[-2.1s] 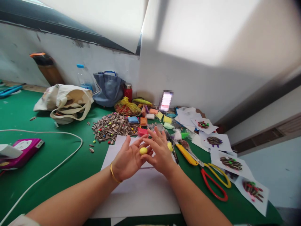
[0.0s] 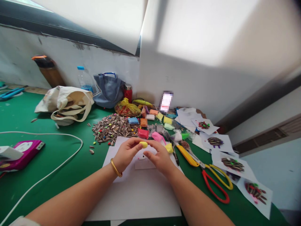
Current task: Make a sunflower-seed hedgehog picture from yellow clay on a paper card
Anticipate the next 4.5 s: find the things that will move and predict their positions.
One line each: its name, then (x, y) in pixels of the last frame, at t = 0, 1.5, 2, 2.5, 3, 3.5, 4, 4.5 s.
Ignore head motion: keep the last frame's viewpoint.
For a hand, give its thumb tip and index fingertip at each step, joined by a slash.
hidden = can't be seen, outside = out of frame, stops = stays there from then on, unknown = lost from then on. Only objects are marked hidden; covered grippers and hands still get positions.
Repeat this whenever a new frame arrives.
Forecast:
small yellow clay piece: (143, 144) (142, 145) (146, 147) stops
left hand: (145, 144)/(145, 142) (143, 142)/(143, 144) (147, 149)/(145, 146) (144, 147)/(144, 149) (147, 150)/(148, 149) (147, 150)/(148, 144) (146, 147)/(146, 146) (146, 148)/(145, 149)
right hand: (144, 152)/(144, 142) (146, 149)/(145, 144) (144, 150)/(145, 153) (141, 155)/(141, 152) (143, 152)/(142, 154) (144, 151)/(143, 153) (144, 150)/(143, 151) (145, 151)/(145, 154)

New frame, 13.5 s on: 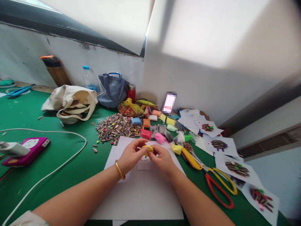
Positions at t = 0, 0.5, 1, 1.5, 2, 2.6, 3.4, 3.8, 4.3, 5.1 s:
left hand: (149, 148)/(148, 143) (150, 148)/(148, 145) (149, 148)/(148, 148) (150, 148)/(147, 148) (150, 148)/(147, 149) (149, 148)/(148, 144) stops

